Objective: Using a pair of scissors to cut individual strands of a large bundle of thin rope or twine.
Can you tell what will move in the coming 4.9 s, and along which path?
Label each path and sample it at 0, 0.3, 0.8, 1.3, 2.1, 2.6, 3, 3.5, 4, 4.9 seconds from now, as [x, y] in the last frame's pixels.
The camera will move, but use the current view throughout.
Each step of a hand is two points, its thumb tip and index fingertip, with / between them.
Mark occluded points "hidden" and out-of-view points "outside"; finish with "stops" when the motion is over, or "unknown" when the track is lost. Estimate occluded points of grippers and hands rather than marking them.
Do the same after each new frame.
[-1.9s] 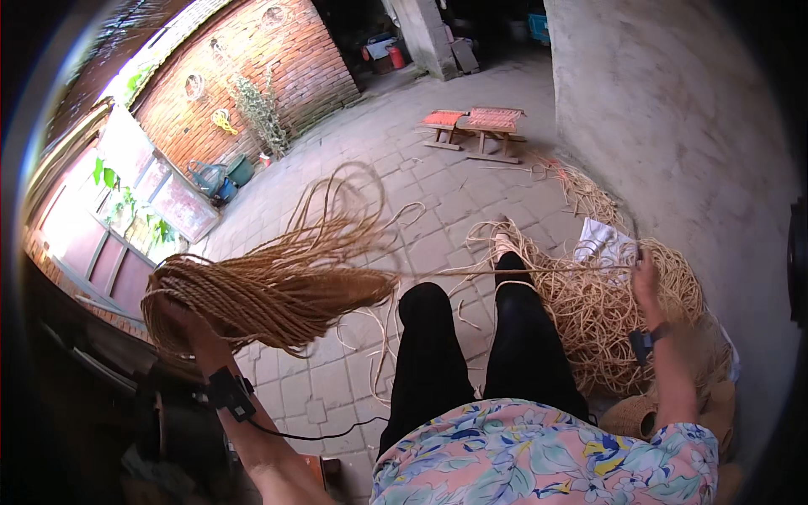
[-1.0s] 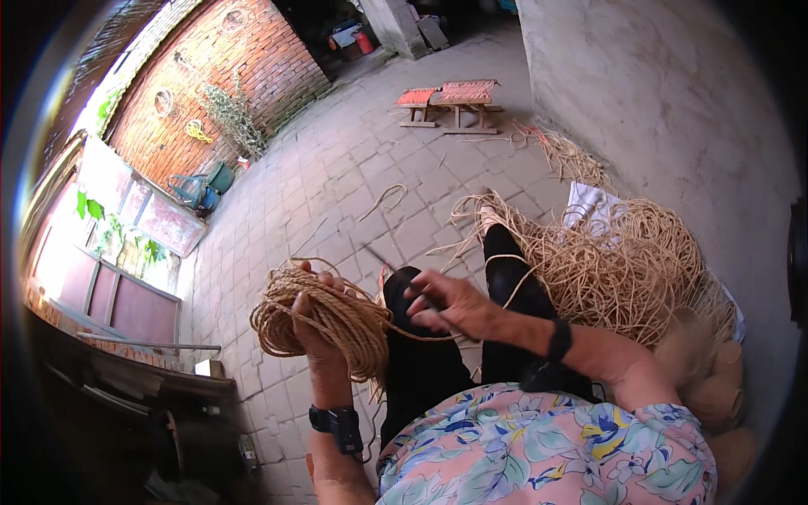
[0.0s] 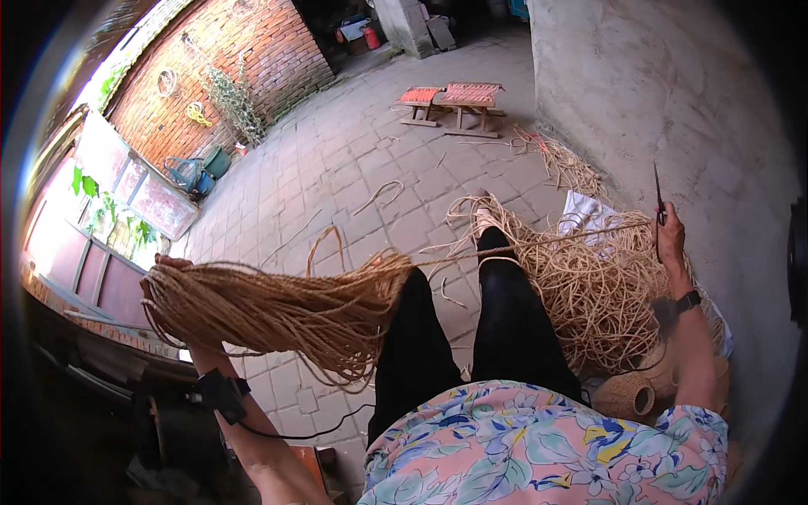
coiled bundle of tan rope: [265, 309] [266, 294] [228, 265] [262, 301] [325, 311] [376, 302] [370, 308] [264, 308] [274, 317] [219, 319]
black metal scissors: [660, 208] [656, 223] [683, 246] [673, 221] [489, 215] [523, 262] [516, 224] [633, 242] [621, 246] [653, 197]
left hand: [147, 281]/[161, 248] [157, 242]/[151, 230] [153, 235]/[152, 228] [237, 261]/[219, 245] [338, 300]/[338, 261] [412, 299]/[412, 268] [393, 325]/[407, 290] [170, 289]/[178, 255] [147, 283]/[164, 243] [176, 285]/[166, 267]
right hand: [655, 217]/[657, 208] [657, 239]/[662, 222] [683, 264]/[689, 246] [671, 230]/[678, 220] [496, 224]/[475, 240] [504, 277]/[499, 248] [506, 255]/[503, 238] [629, 248]/[632, 237] [621, 265]/[624, 250] [644, 207]/[646, 198]

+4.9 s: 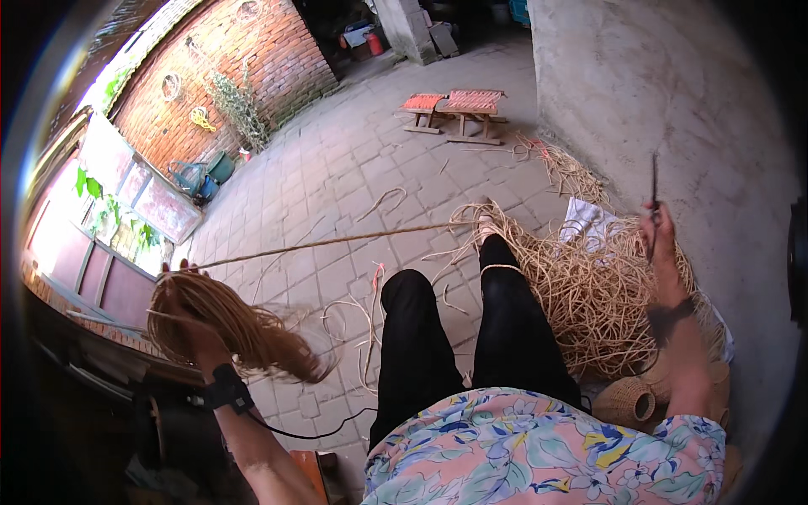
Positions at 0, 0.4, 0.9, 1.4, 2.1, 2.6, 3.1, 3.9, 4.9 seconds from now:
coiled bundle of tan rope: [225, 324] [304, 324] [352, 318] [338, 321] [385, 317] [295, 366] [282, 372] [337, 324] [235, 335]
black metal scissors: [654, 205] [678, 212] [422, 298] [507, 239] [551, 202] [667, 172] [705, 104] [424, 272] [673, 214]
left hand: [182, 290]/[172, 272] [278, 293]/[279, 268] [373, 312]/[371, 271] [337, 329]/[362, 294] [416, 315]/[442, 310] [275, 316]/[279, 306] [271, 303]/[269, 294] [333, 311]/[347, 287] [146, 325]/[150, 306]
right hand: [645, 214]/[646, 205] [687, 229]/[683, 206] [435, 329]/[420, 298] [497, 256]/[497, 235] [557, 237]/[548, 203] [663, 185]/[669, 173] [693, 118]/[700, 101] [430, 303]/[421, 277] [666, 218]/[670, 211]

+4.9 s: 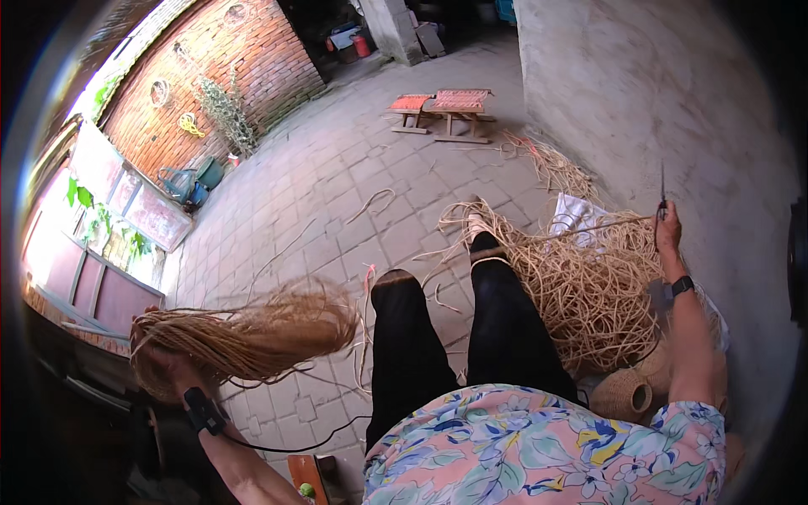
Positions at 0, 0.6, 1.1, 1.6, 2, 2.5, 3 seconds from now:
coiled bundle of tan rope: [227, 341] [245, 330] [242, 322] [263, 326] [278, 323] [289, 312] [310, 306]
black metal scissors: [663, 206] [545, 318] [468, 339] [521, 303] [519, 265] [378, 282] [354, 265]
left hand: [140, 333]/[143, 314] [194, 300]/[175, 281] [168, 282]/[173, 264] [212, 286]/[217, 270] [225, 278]/[231, 259] [256, 268]/[260, 245] [318, 267]/[319, 237]
right hand: [656, 211]/[661, 204] [569, 321]/[563, 299] [484, 344]/[482, 339] [541, 313]/[540, 304] [529, 284]/[531, 268] [373, 315]/[369, 282] [359, 284]/[358, 257]

